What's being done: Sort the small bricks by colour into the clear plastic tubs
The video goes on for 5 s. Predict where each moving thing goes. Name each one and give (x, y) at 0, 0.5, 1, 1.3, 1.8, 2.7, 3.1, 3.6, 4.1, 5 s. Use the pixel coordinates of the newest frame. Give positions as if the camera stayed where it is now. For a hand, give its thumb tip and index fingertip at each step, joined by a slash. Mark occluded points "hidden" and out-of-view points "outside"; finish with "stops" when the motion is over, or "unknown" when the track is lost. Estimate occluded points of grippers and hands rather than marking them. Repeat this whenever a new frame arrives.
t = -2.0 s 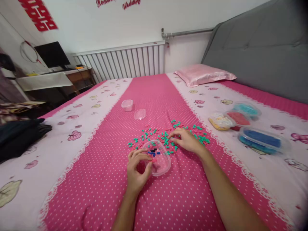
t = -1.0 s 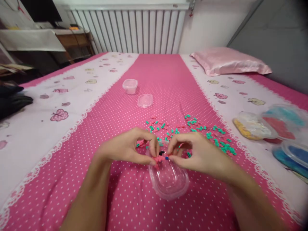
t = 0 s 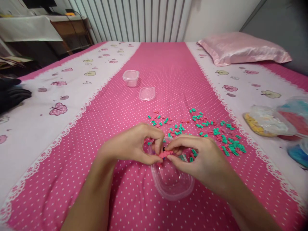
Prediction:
pink brick strip: (165, 154) (169, 167) (166, 179) stops
pink brick strip: hidden hidden hidden hidden hidden (173, 149) (171, 150) (170, 149) (172, 150) (166, 159)
left hand: (160, 160)/(154, 158) (173, 173)/(177, 178) (168, 135)/(170, 137) (174, 146)/(172, 145) (172, 146)/(165, 148) (176, 154)/(175, 150) (171, 153)/(170, 151) (173, 155)/(168, 150) (181, 156)/(170, 153) (169, 166)/(171, 164)
right hand: (167, 156)/(164, 153) (196, 126)/(191, 124) (192, 138)/(188, 134) (190, 139)/(186, 136) (185, 138)/(186, 139) (173, 153)/(175, 150) (175, 152)/(174, 148) (172, 153)/(172, 149) (173, 151)/(174, 153) (193, 141)/(192, 143)

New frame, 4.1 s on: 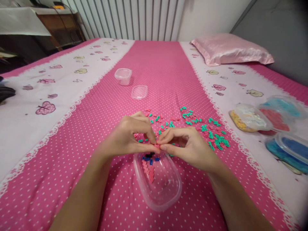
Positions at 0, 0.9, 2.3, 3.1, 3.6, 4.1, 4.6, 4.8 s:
pink brick strip: (157, 146) (152, 155) (156, 152) (151, 157) (151, 153) stops
left hand: (164, 152)/(155, 150) (154, 162)/(156, 160) (158, 160)/(150, 157) (152, 166)/(158, 162) (155, 159)/(155, 155) (155, 155)/(152, 151) (157, 160)/(154, 156) (157, 160)/(155, 158)
right hand: (158, 148)/(159, 150) (182, 138)/(181, 140) (155, 154)/(156, 152) (186, 140)/(184, 141) (162, 149)/(161, 146) (160, 147)/(160, 148) (161, 149)/(163, 147) (161, 148)/(162, 146)

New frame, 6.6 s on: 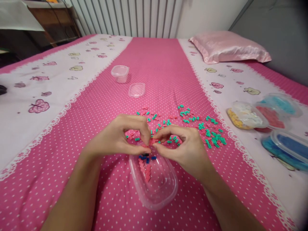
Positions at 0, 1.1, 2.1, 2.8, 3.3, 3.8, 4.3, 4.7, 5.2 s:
pink brick strip: (150, 143) (161, 173) stops
pink brick strip: hidden hidden (182, 134) (163, 141) (161, 137) (159, 138) (158, 139) (156, 143) (149, 147)
left hand: (151, 152)/(146, 148) (147, 125)/(143, 128) (147, 121)/(146, 123) (161, 154)/(157, 139) (159, 144)/(155, 143) (160, 144)/(154, 141) (156, 140)/(153, 142) (159, 148)/(151, 149) (152, 148)/(142, 149)
right hand: (155, 145)/(153, 142) (183, 126)/(181, 126) (183, 136)/(181, 136) (159, 149)/(163, 139) (158, 143)/(159, 134) (157, 136)/(156, 139) (156, 139)/(156, 144) (153, 143)/(154, 148) (167, 148)/(165, 148)

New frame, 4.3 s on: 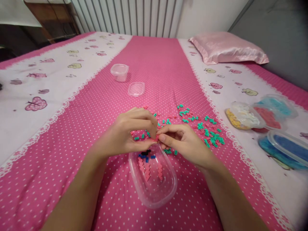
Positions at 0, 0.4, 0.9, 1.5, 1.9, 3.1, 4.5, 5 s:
pink brick strip: (157, 138) (156, 142) (149, 146) (151, 142) (154, 143) (156, 141) (157, 137) (155, 138)
left hand: (156, 139)/(152, 141) (159, 147)/(151, 148) (152, 147)/(142, 148) (152, 145)/(154, 144) (157, 147)/(154, 146) (155, 143)/(149, 145) (132, 138)/(135, 139) (148, 145)/(148, 141)
right hand: (155, 138)/(156, 143) (153, 142)/(154, 147) (166, 147)/(164, 147) (165, 143)/(163, 144) (153, 143)/(160, 139) (153, 144)/(158, 140) (159, 137)/(154, 135) (157, 140)/(153, 138)

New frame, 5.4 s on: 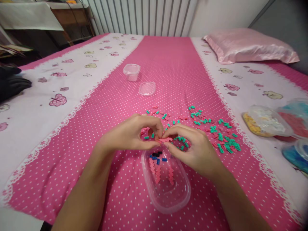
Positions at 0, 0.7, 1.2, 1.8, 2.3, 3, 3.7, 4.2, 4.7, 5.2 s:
pink brick strip: (166, 140) (165, 138) (166, 140) (166, 142) (169, 138) (168, 138) (167, 139) (166, 153) (166, 171) (166, 171)
left hand: (160, 144)/(161, 141) (162, 138)/(161, 137) (163, 137)/(163, 139) (166, 150)/(162, 138) (165, 145)/(161, 134) (164, 141)/(158, 133) (164, 142)/(156, 133) (154, 128)/(148, 122) (142, 117)/(140, 116) (137, 137)/(139, 131)
right hand: (166, 142)/(163, 141) (167, 140)/(161, 140) (162, 143)/(163, 142) (165, 141)/(162, 144) (167, 141)/(165, 140) (164, 139)/(163, 137) (163, 141)/(162, 138) (161, 156)/(159, 151) (164, 167)/(163, 175) (174, 133)/(168, 135)

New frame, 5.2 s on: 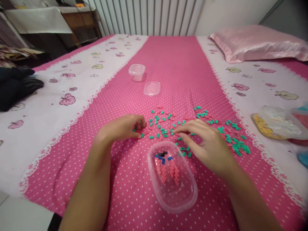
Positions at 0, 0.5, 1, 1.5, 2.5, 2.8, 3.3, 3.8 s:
small pink brick cluster: hidden (136, 134) (142, 132) (174, 135) (174, 130) stops
left hand: (143, 135)/(144, 130) (132, 138)/(134, 136) (138, 137)/(139, 138) (181, 140)/(173, 138) (172, 131)/(169, 134) (172, 133)/(173, 129) (175, 133)/(172, 135) (175, 133)/(173, 135)
right hand: (180, 133)/(174, 135) (179, 134)/(174, 136) (178, 134)/(173, 137) (173, 137)/(176, 136) (175, 133)/(176, 131) (178, 129)/(176, 128) (179, 126)/(178, 128) (177, 128)/(174, 131)

